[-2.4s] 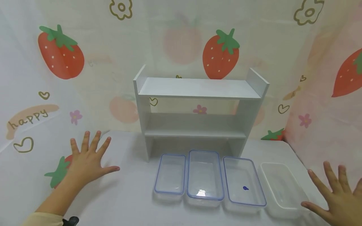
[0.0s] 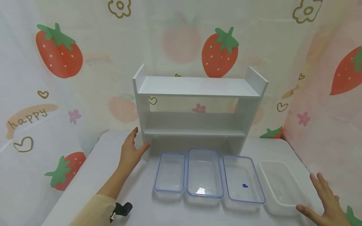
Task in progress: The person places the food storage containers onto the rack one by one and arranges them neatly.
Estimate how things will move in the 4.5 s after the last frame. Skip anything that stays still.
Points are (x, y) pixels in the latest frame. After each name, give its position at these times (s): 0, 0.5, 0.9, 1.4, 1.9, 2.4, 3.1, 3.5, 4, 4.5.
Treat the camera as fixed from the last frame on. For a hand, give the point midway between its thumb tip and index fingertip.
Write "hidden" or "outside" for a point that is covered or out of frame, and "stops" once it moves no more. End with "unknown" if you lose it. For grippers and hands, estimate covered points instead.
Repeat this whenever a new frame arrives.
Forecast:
left hand: (145, 134) (147, 132) (148, 134) (147, 135) (147, 137) (147, 138) stops
right hand: (293, 182) (290, 184) (289, 184) (290, 187) (287, 189) (285, 191) (284, 190) (282, 188) stops

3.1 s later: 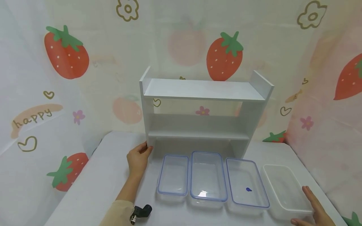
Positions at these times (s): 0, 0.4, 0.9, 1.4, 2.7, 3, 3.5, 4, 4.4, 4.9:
clear container with white lid: (286, 191) (286, 192) (286, 192) (286, 191) (294, 167) (291, 160) (286, 146) (273, 128) (269, 110) (256, 94)
right hand: (289, 195) (286, 192) (285, 193) (287, 192) (298, 173) (296, 168) (294, 155) (284, 136) (277, 118) (265, 103)

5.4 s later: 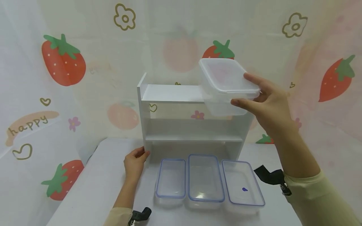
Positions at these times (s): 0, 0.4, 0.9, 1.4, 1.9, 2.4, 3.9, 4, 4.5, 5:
clear container with white lid: (227, 85) (210, 81) (195, 80) (184, 79) (175, 81) (171, 82) stops
right hand: (232, 90) (214, 83) (198, 81) (185, 79) (177, 82) (173, 82) (177, 85) (179, 86) (192, 100) (207, 122)

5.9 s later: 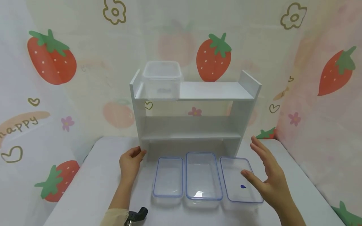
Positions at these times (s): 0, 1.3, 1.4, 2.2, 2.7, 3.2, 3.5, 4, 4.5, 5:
clear blue-rimmed container with blue lid valve: (241, 183) (241, 183) (241, 183) (241, 183) (240, 183) (240, 183) (241, 183) (242, 181) (245, 178) (245, 175)
right hand: (239, 156) (248, 177) (247, 178) (242, 187) (239, 187) (238, 187) (240, 186) (243, 183) (246, 181) (248, 178)

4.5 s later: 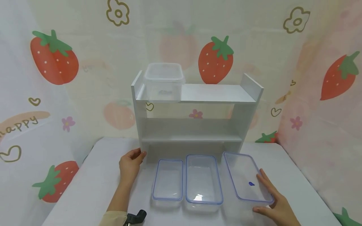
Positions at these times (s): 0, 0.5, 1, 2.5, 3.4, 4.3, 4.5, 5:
clear blue-rimmed container with blue lid valve: (247, 183) (247, 179) (248, 173) (261, 136) (254, 110) (247, 88) (245, 85) (239, 81)
right hand: (247, 185) (249, 182) (250, 178) (268, 146) (264, 116) (253, 93) (251, 89) (244, 84)

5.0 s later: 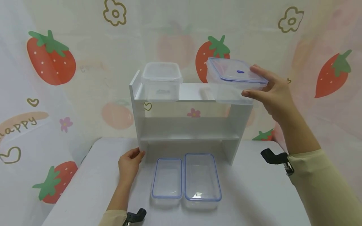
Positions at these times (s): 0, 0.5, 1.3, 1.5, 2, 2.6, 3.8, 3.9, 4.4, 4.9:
clear blue-rimmed container with blue lid valve: (235, 80) (233, 79) (229, 81) stops
right hand: (241, 83) (238, 82) (233, 83) (232, 83) (231, 83) (231, 81) (242, 96) (242, 99) (240, 116) (225, 136)

